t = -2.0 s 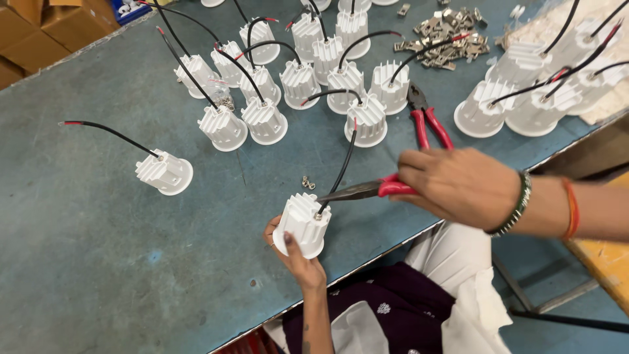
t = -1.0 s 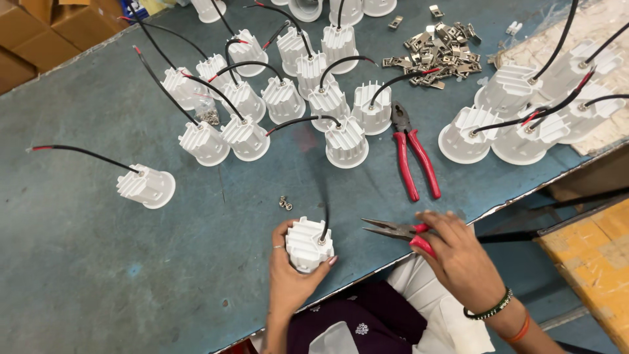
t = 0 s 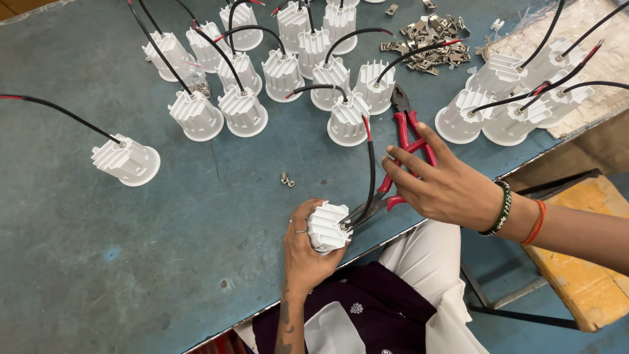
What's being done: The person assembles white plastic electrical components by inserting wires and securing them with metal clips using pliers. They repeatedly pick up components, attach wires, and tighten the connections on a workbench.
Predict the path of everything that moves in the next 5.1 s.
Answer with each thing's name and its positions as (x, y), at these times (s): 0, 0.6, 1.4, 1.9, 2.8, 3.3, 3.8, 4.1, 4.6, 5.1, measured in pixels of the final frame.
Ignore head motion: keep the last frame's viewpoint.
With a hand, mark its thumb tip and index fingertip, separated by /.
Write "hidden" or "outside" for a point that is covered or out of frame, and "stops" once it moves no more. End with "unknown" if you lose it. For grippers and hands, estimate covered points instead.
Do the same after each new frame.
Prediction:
white ribbed lamp housing with black cable: (328, 227) (331, 227) (338, 232) (335, 231) (303, 217) (288, 217) (303, 216) (320, 222) (279, 224) (262, 226)
red-handled needle-nose pliers: (379, 201) (383, 200) (389, 216) (395, 225) (365, 194) (361, 193) (362, 194) (363, 192) stops
left hand: (348, 237)/(319, 203) (351, 236)/(318, 203) (357, 242)/(326, 211) (341, 233)/(326, 214) (328, 223)/(284, 195) (289, 220)/(260, 202) (318, 225)/(279, 193) (339, 239)/(289, 196) (290, 241)/(249, 215) (239, 238)/(247, 210)
right hand: (413, 193)/(407, 180) (415, 195)/(413, 180) (430, 205)/(419, 181) (415, 231)/(435, 209) (369, 203)/(378, 191) (365, 203)/(379, 193) (366, 203)/(381, 196) (368, 202)/(383, 195) stops

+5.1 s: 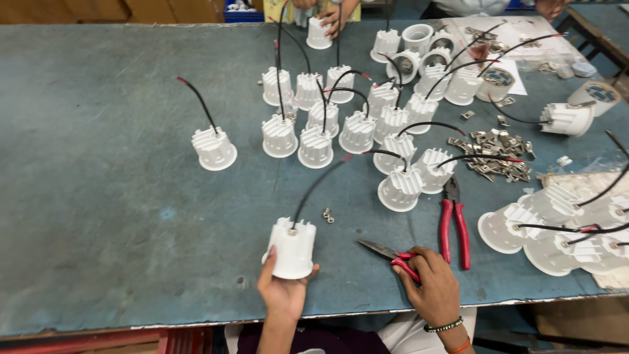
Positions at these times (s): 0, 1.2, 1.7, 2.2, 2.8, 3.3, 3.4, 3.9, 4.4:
white ribbed lamp housing with black cable: (291, 249) (331, 273) (328, 272) stops
red-handled needle-nose pliers: (395, 258) (411, 273) (399, 274) (394, 273) (394, 273) (394, 275) (394, 274) (392, 280) (392, 286)
left hand: (269, 250)/(284, 229) (323, 277)/(327, 249) (320, 277)/(324, 246) (318, 277)/(323, 246) (319, 277)/(324, 247) (320, 278)/(325, 248) (320, 278)/(324, 247) (313, 272)/(324, 248) (314, 273)/(324, 252)
right hand: (395, 268)/(411, 266) (443, 281)/(444, 261) (425, 280)/(430, 263) (422, 282)/(424, 260) (423, 279)/(427, 258) (428, 279)/(427, 254) (425, 278)/(424, 255) (410, 284)/(428, 262) (411, 297)/(440, 275)

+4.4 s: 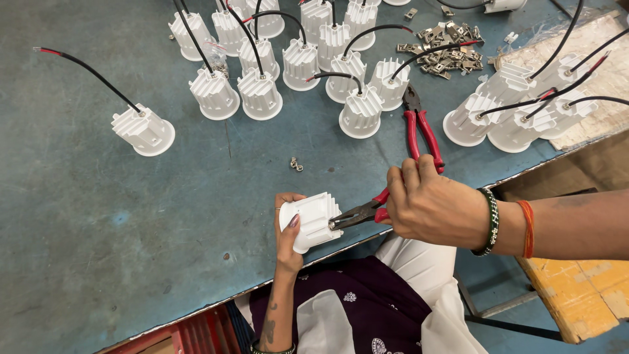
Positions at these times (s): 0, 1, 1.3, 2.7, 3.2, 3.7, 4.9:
left hand: (296, 223)/(301, 200) (296, 226)/(295, 199) (296, 226)/(296, 199) (293, 228)/(295, 204) (294, 230)/(291, 202) stops
right hand: (393, 213)/(416, 184) (409, 198)/(393, 170) (407, 197)/(395, 176) (391, 209)/(405, 186) (404, 200)/(411, 191) (402, 197)/(394, 173) (402, 199)/(386, 173)

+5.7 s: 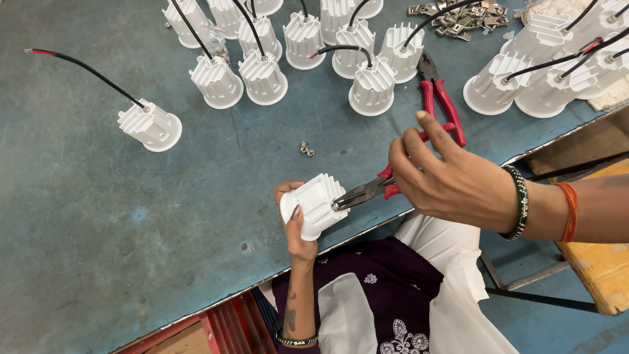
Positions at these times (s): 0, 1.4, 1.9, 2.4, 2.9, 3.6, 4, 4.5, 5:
white ribbed lamp housing with black cable: (313, 206) (319, 207) (317, 204) (315, 196) (307, 202) (147, 241) (151, 235) stops
red-handled needle-nose pliers: (381, 185) (387, 192) (390, 184) (408, 153) (389, 154) stops
white ribbed lamp housing with black cable: (263, 79) (263, 79) (263, 79) (263, 79) (263, 79) (263, 79) (263, 79) (256, 83) (277, 197)
left hand: (300, 214)/(301, 187) (305, 213)/(306, 190) (307, 212)/(300, 184) (330, 203)/(294, 183) (325, 212)/(284, 164) (141, 213)/(86, 220) (276, 109)/(222, 87) (275, 72)/(220, 57) (289, 206)/(248, 167)
right hand: (418, 175)/(404, 148) (398, 203)/(430, 173) (402, 200)/(423, 171) (407, 166)/(425, 161) (381, 166)/(399, 158) (380, 170)/(397, 163) (380, 166)/(401, 161) (378, 166)/(394, 157) (380, 162)/(399, 155)

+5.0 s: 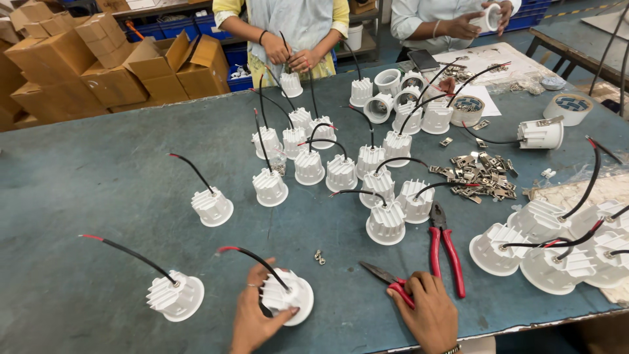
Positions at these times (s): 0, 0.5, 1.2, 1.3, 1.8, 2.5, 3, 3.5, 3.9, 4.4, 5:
red-handled needle-nose pliers: (394, 281) (381, 264) stops
white ribbed lamp housing with black cable: (286, 295) (297, 302) (298, 300) (296, 300) (321, 301) (328, 303) (334, 305) (313, 296) stops
left hand: (294, 308)/(271, 261) (307, 320)/(285, 274) (309, 318)/(289, 273) (308, 317)/(288, 273) (330, 307)/(313, 266) (339, 253)/(343, 236) (341, 270)/(344, 257) (357, 301)/(365, 281) (360, 301)/(374, 280) (368, 298)/(374, 280) (362, 298)/(365, 288)
right hand: (389, 291)/(409, 289) (376, 267)/(391, 262) (334, 253)/(327, 248) (336, 247)/(332, 242) (344, 235)/(338, 226) (356, 297)/(355, 291) (365, 302)/(362, 286) (382, 298)/(380, 285) (384, 297)/(384, 281) (383, 299)/(379, 273) (371, 298)/(375, 270)

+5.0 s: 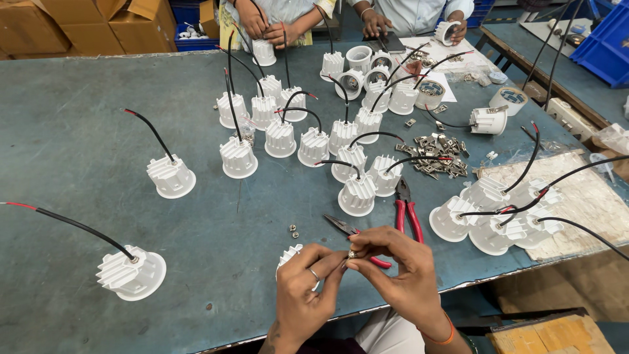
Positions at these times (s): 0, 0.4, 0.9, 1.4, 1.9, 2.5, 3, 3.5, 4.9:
white ribbed lamp housing with black cable: (292, 264) (292, 264) (292, 264) (292, 264) (296, 268) (294, 277) (296, 274) (300, 274) (299, 267)
small metal nut: (351, 254) (343, 254) (333, 262) (325, 263) (310, 270) (306, 284) (308, 280) (311, 284) (319, 271)
left hand: (341, 264)/(344, 255) (336, 279)/(337, 255) (320, 273)/(321, 263) (321, 267)/(320, 258) (320, 287)/(287, 238) (311, 295)/(286, 254) (317, 281)/(289, 246) (318, 279)/(295, 245) (324, 286)/(298, 244)
right hand: (350, 264)/(354, 238) (347, 264)/(346, 232) (335, 271)/(333, 253) (321, 271)/(332, 260) (313, 278)/(310, 265) (306, 286)/(310, 283) (315, 288)/(307, 277) (323, 288)/(313, 278) (323, 280)/(325, 261)

